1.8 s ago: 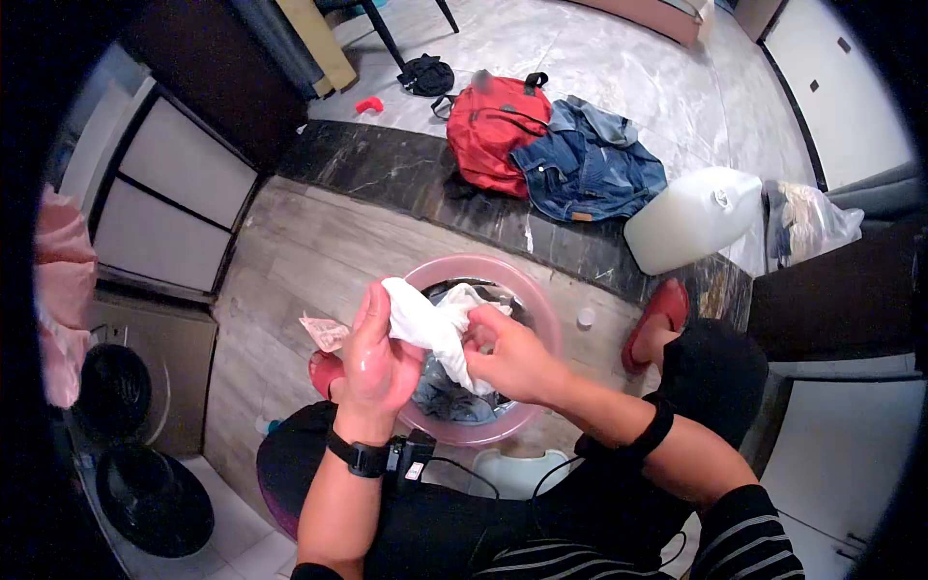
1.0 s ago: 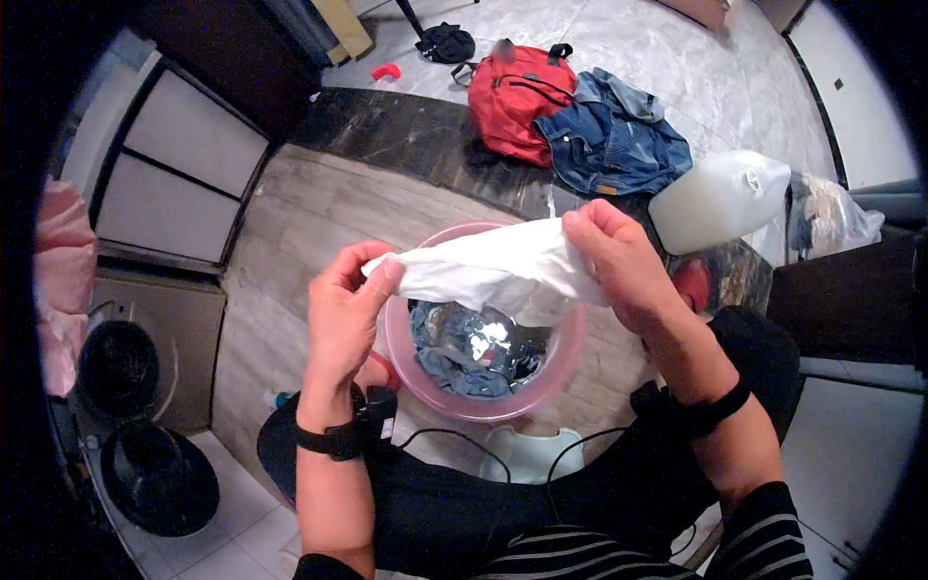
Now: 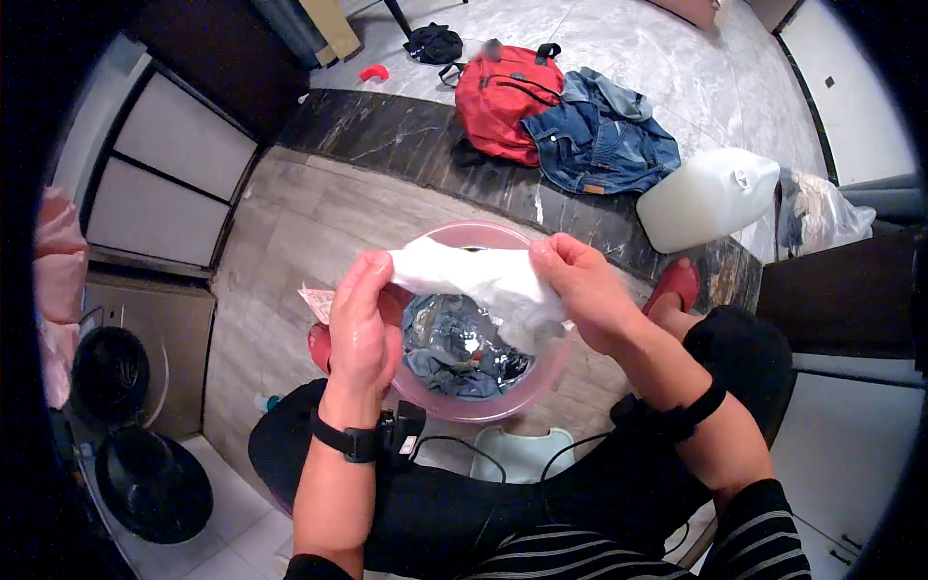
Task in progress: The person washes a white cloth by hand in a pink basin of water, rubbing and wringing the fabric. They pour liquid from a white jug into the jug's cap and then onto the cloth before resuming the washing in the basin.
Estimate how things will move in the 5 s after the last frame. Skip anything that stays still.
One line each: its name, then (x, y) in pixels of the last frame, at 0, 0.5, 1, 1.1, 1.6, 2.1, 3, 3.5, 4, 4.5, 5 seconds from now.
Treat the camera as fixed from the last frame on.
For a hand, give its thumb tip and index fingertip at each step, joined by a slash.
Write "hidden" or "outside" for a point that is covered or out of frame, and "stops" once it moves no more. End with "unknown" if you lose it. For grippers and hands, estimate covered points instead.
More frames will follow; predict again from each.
white cloth: (478, 283) (478, 296) (499, 293) (490, 299) (486, 321) (479, 330) (468, 347) (467, 361) (468, 360) (474, 358) (481, 348)
left hand: (379, 253)/(397, 256) (371, 260)/(379, 269) (438, 302)/(439, 306) (426, 302)/(433, 301) (466, 300)/(482, 303) (450, 280)/(475, 282) (455, 282)/(478, 287) (449, 278)/(476, 286) (458, 279)/(487, 282) (461, 279)/(486, 277) (462, 282)/(490, 284)
right hand: (536, 242)/(525, 261) (571, 205)/(555, 227) (543, 220)/(537, 241) (529, 249)/(527, 261) (523, 246)/(526, 258) (457, 297)/(456, 271) (464, 286)/(457, 272) (461, 299)/(455, 281) (461, 297)/(456, 278) (461, 291)/(460, 268) (469, 286)/(471, 264)

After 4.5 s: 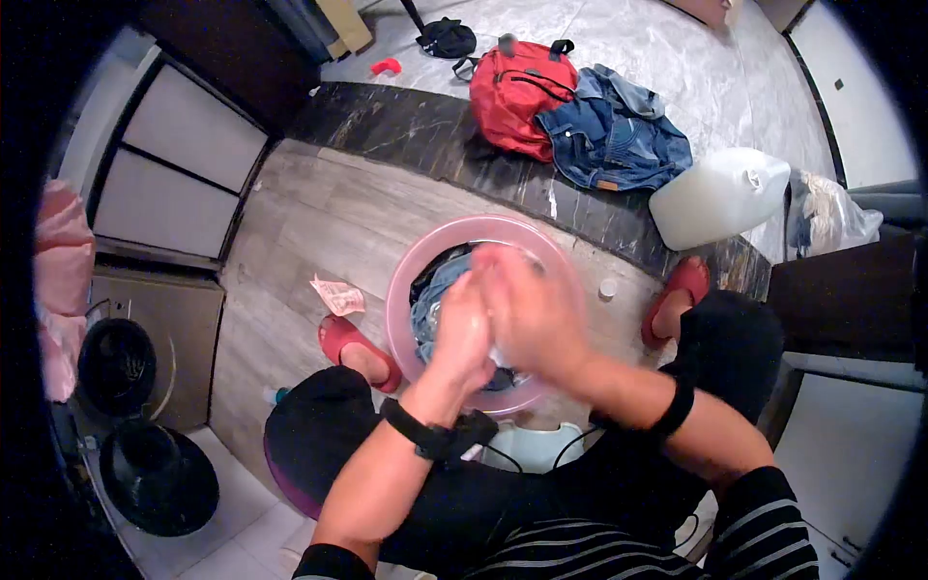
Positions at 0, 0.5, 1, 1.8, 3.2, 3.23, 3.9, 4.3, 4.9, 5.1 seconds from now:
white cloth: (496, 349) (502, 340) (507, 335) (521, 298) (471, 367) (471, 367) (484, 336) (473, 307) (475, 328) (459, 332)
left hand: (484, 271)/(508, 269) (485, 274)/(512, 276) (498, 268)/(522, 275) (522, 311)/(506, 277) (568, 365)/(574, 377) (571, 370)/(577, 382) (486, 327)/(488, 298) (441, 291)/(447, 262) (446, 263)/(473, 264) (431, 257)/(459, 256)
right hand: (486, 281)/(485, 259) (493, 277)/(495, 255) (504, 253)/(501, 231) (547, 183)/(540, 190) (485, 174)/(487, 171) (494, 171)/(494, 170) (511, 250)/(506, 245) (507, 261)/(492, 279) (459, 253)/(473, 274) (437, 269)/(453, 291)

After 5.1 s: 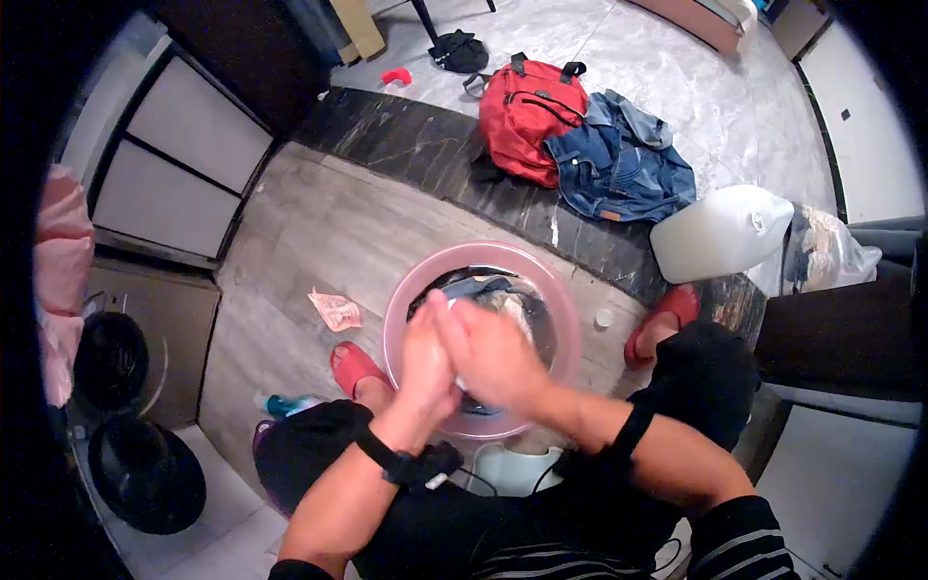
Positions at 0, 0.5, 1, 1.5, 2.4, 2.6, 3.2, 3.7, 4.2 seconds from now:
white cloth: (458, 370) (465, 377) (477, 369) (473, 377) (453, 327) (462, 327) (456, 323) (464, 332) (475, 340)
left hand: (435, 295)/(462, 293) (449, 293)/(471, 294) (462, 299)/(487, 300) (459, 299)/(482, 297) (364, 273)/(405, 287) (382, 289)/(411, 300) (374, 282)/(407, 282) (440, 269)/(467, 276) (451, 256)/(477, 269)
right hand: (441, 311)/(455, 331) (460, 307)/(467, 323) (469, 296)/(484, 309) (464, 311)/(474, 312) (522, 304)/(508, 297) (526, 291)/(508, 285) (516, 335)/(511, 326) (461, 280)/(468, 298) (459, 279)/(474, 294)

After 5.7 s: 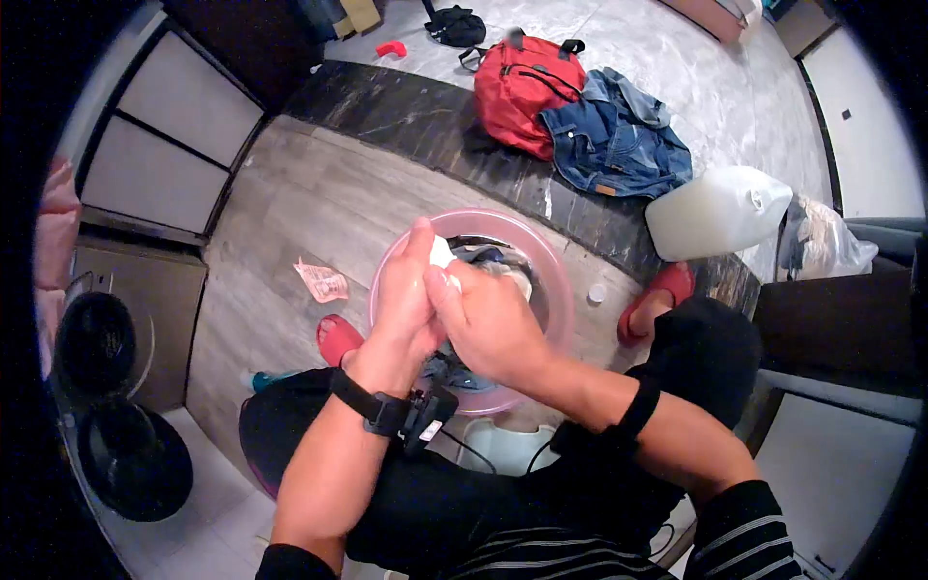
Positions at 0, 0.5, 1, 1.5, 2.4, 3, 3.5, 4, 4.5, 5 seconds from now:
white cloth: (442, 257) (442, 255) (442, 257) (448, 255) (422, 262) (436, 260) (483, 263) (438, 267) (469, 299) (472, 304)
left hand: (422, 227)/(452, 228) (422, 221)/(451, 220) (425, 221)/(454, 221) (430, 225)/(465, 229) (354, 191)/(395, 189) (324, 174)/(367, 167) (454, 169)/(428, 188) (368, 190)/(408, 205) (394, 211)/(421, 231) (399, 224)/(418, 240)
right hand: (438, 272)/(447, 294) (440, 276)/(447, 290) (441, 273)/(449, 298) (439, 269)/(450, 286) (458, 248)/(473, 224) (402, 390)/(398, 355) (408, 396)/(415, 366) (501, 249)/(482, 266) (554, 168)/(535, 185) (551, 182)/(538, 196)

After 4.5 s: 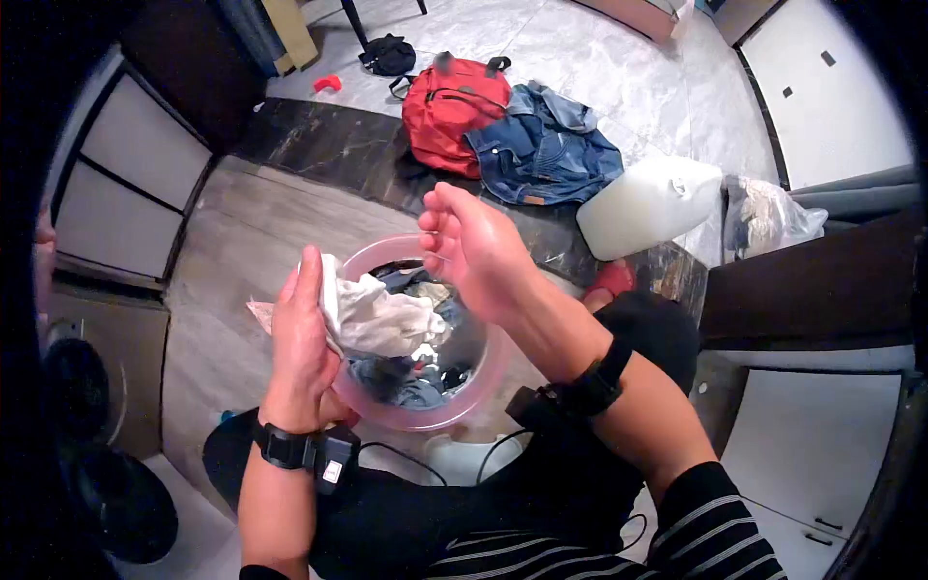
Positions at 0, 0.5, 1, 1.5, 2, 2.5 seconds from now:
white cloth: (380, 315) (384, 319) (378, 323) (382, 319) (365, 308) (343, 302)
left hand: (308, 245)/(333, 260) (314, 255)/(333, 267) (308, 253)/(330, 262) (316, 251)/(337, 260) (303, 245)/(343, 249) (262, 250)/(316, 243)
right hand: (441, 188)/(428, 206) (440, 201)/(432, 215) (596, 152)/(586, 165) (604, 175)/(613, 175) (417, 232)/(430, 207) (381, 273)/(375, 292)

